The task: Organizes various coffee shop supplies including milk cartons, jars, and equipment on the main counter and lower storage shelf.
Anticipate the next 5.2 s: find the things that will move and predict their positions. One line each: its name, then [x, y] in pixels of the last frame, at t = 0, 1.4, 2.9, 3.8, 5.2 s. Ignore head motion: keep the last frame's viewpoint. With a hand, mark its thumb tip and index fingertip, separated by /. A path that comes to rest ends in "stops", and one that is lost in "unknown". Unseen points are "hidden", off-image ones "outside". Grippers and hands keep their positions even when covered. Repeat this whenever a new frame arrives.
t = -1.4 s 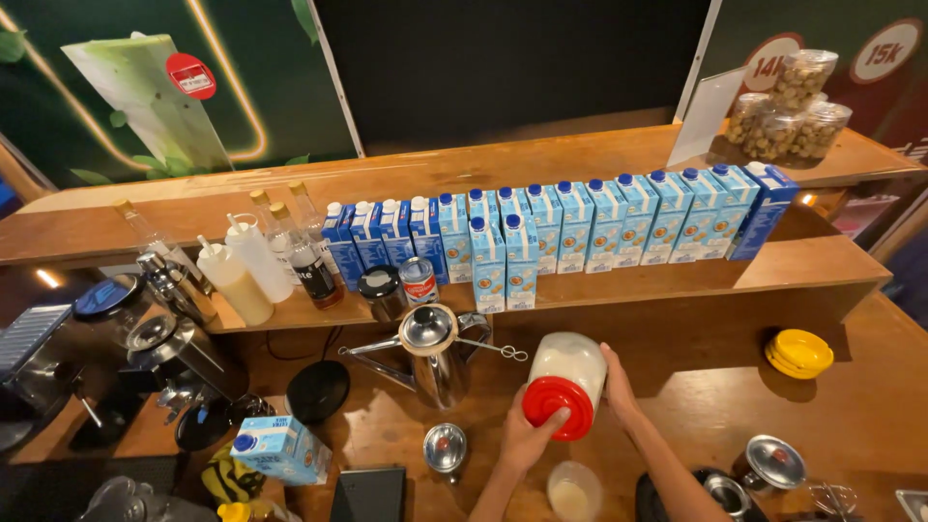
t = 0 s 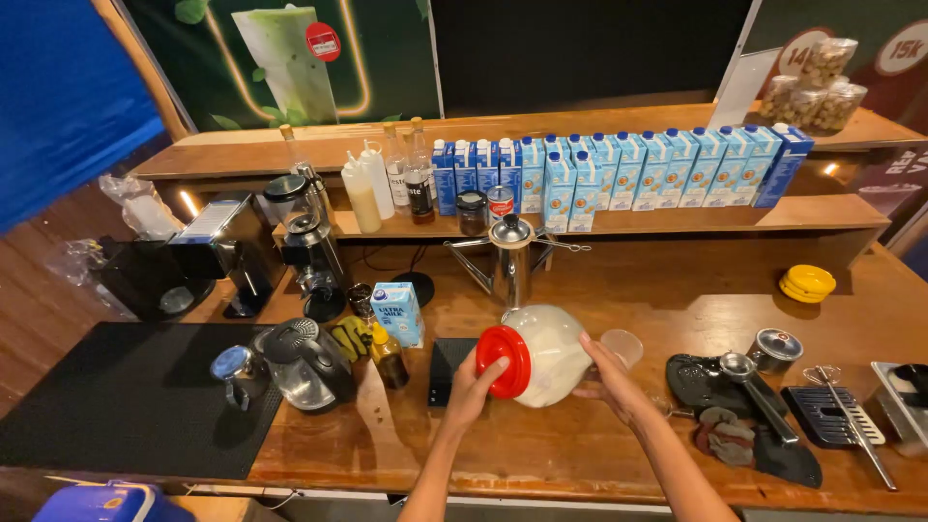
clear jar with red lid: [534, 357] outside outside outside [489, 467]
left hand: [503, 359]/[503, 342] outside outside outside [490, 460]/[467, 434]
right hand: [586, 337]/[572, 340] outside/[617, 512] [526, 521]/[520, 507] [514, 475]/[506, 463] [495, 461]/[504, 442]

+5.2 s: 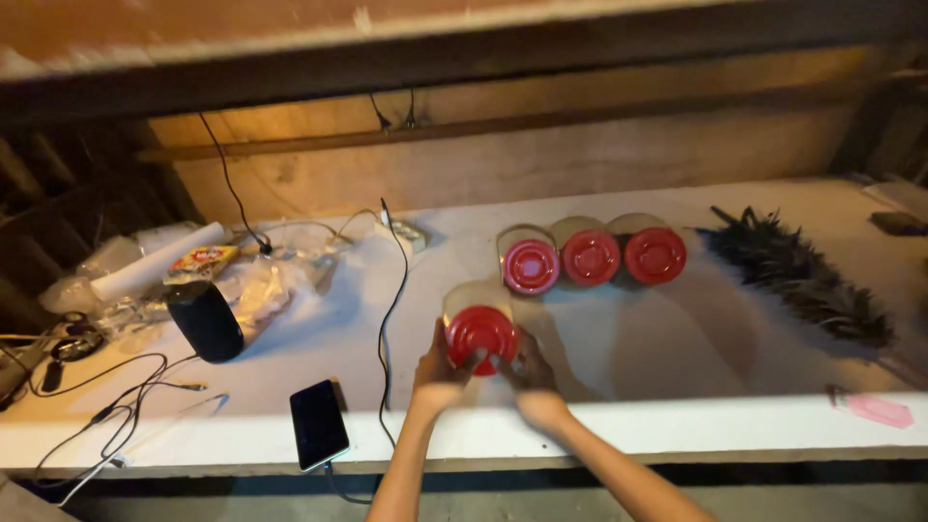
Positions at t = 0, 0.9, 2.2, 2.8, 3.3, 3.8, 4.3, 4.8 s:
clear jar with red lid: [480, 328] [454, 281] [454, 264] [454, 264] hidden hidden hidden hidden
left hand: [483, 357]/[435, 317] [463, 301]/[428, 273] [482, 420]/[474, 371] outside/[533, 505] outside unknown
right hand: [494, 362]/[509, 328] [476, 312]/[489, 302] [472, 417]/[472, 379] outside/[545, 501] outside/[639, 521] unknown

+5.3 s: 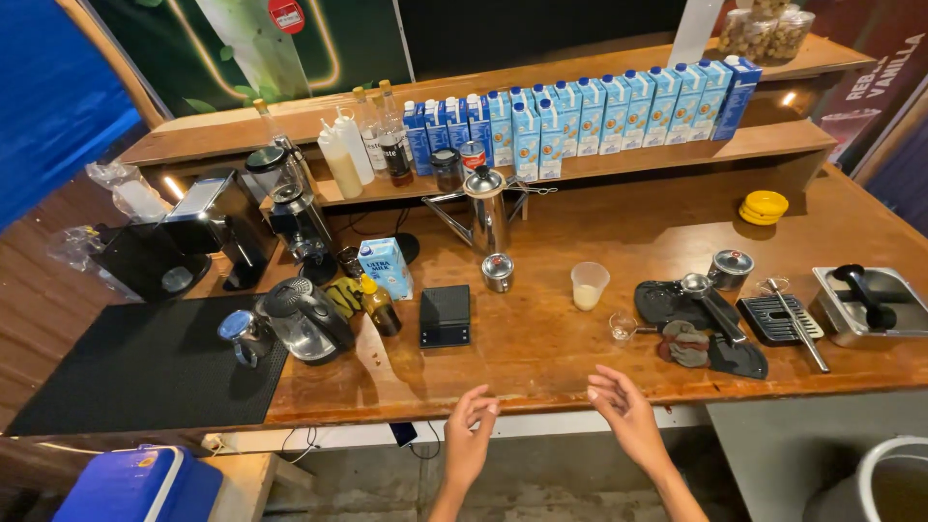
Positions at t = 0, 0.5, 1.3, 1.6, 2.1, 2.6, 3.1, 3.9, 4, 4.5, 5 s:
light blue milk carton: [550, 141] [550, 141] [550, 141] [550, 141] [557, 131] [566, 126] [596, 137] [645, 228] stops
left hand: [494, 405]/[487, 388] [473, 330]/[472, 317] [505, 196]/[504, 187] [528, 155]/[525, 147] [561, 151]/[546, 143] [564, 148]/[553, 137] [592, 160]/[585, 152] [626, 247]/[626, 234] [623, 245]/[623, 230] [573, 164]/[571, 147] [519, 115]/[514, 117]
right hand: [594, 395]/[598, 368] [567, 326]/[573, 308] [557, 201]/[563, 188] [555, 159]/[559, 149] [558, 156]/[568, 134] [559, 148]/[570, 130] [588, 154]/[603, 142] [627, 236]/[652, 226] [625, 236]/[651, 219] [613, 170]/[628, 155] [541, 139]/[550, 124]

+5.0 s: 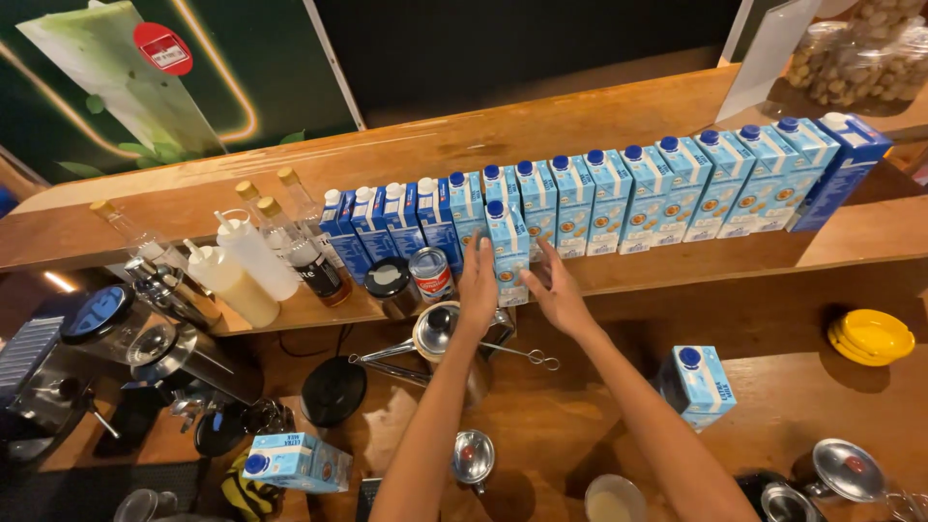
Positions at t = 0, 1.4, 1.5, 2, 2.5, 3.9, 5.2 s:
light blue milk carton: [508, 251] [513, 236] [507, 236] [445, 263] [369, 334] [366, 416] [383, 432]
left hand: [483, 242]/[479, 230] [499, 240]/[508, 232] [492, 244]/[502, 233] [424, 288]/[426, 260] [313, 389]/[316, 338] [339, 445]/[331, 421] outside/[374, 501]
right hand: [523, 272]/[538, 237] [509, 277]/[538, 230] [503, 283]/[534, 234] [437, 326]/[463, 271] [354, 412]/[358, 367] [367, 462]/[362, 407] outside/[421, 478]

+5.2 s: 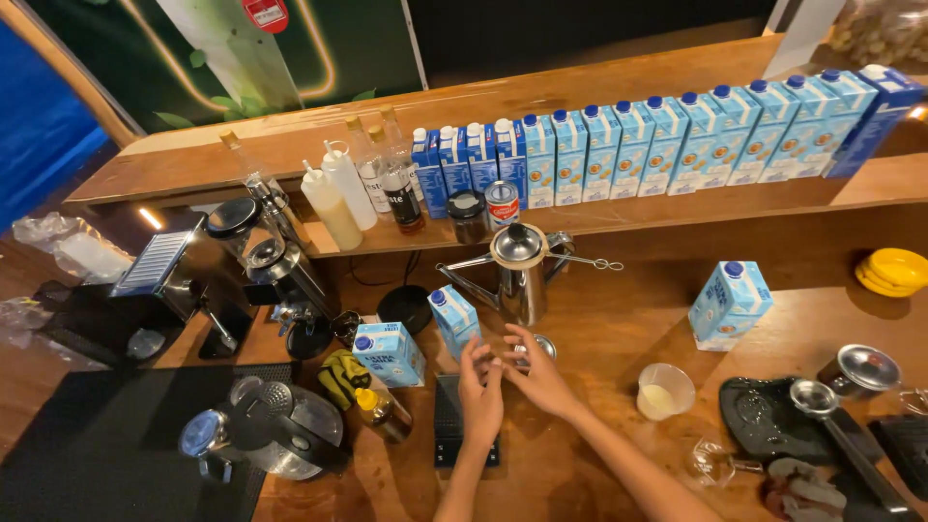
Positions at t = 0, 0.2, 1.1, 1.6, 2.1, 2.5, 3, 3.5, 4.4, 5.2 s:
steel gooseneck kettle with strainer: [521, 274] [521, 274] [521, 274] [521, 274] [521, 274] [521, 274] [524, 261] [539, 254] [551, 269] [503, 494]
left hand: [496, 361]/[477, 337] [509, 389]/[495, 363] [531, 490]/[529, 457] [529, 467]/[524, 437] [524, 334]/[521, 319] [514, 264]/[502, 262] [510, 240]/[505, 246] [525, 233]/[523, 242] [530, 243]/[528, 254] [465, 478]/[469, 468]
right hand: [502, 367]/[508, 328] [513, 389]/[519, 353] [600, 514]/[617, 470] [604, 473]/[616, 435] [601, 341]/[604, 315] [580, 282]/[592, 258] [558, 250]/[565, 229] [580, 241]/[585, 227] [617, 264]/[625, 245] [601, 495]/[608, 464]

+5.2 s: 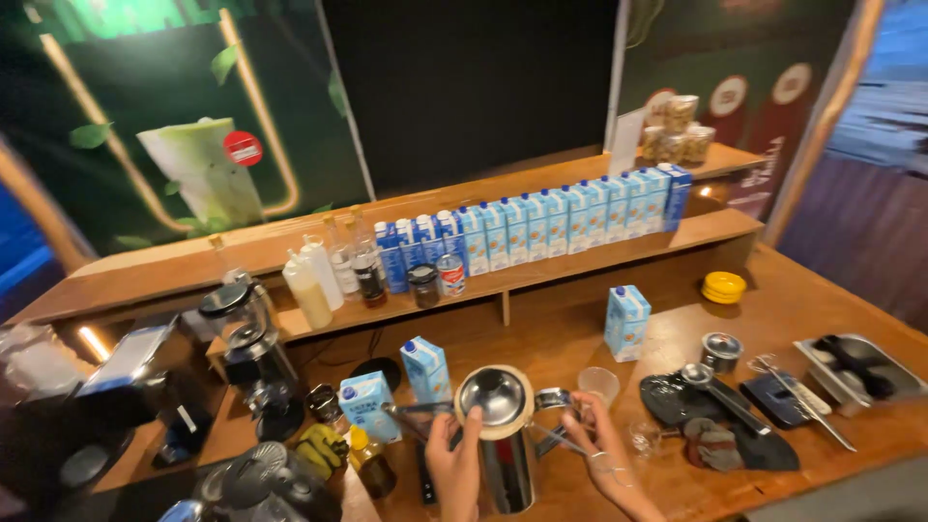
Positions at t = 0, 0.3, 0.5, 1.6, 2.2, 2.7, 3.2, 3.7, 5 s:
steel gooseneck kettle with strainer: [500, 435] [517, 497] outside outside outside outside outside outside outside
left hand: [474, 411]/[474, 413] [488, 478]/[484, 473] [503, 508]/[500, 502] outside outside outside outside outside outside
right hand: [567, 420]/[568, 401] [594, 491]/[592, 470] [614, 520]/[612, 497] outside outside outside outside outside outside/[596, 520]

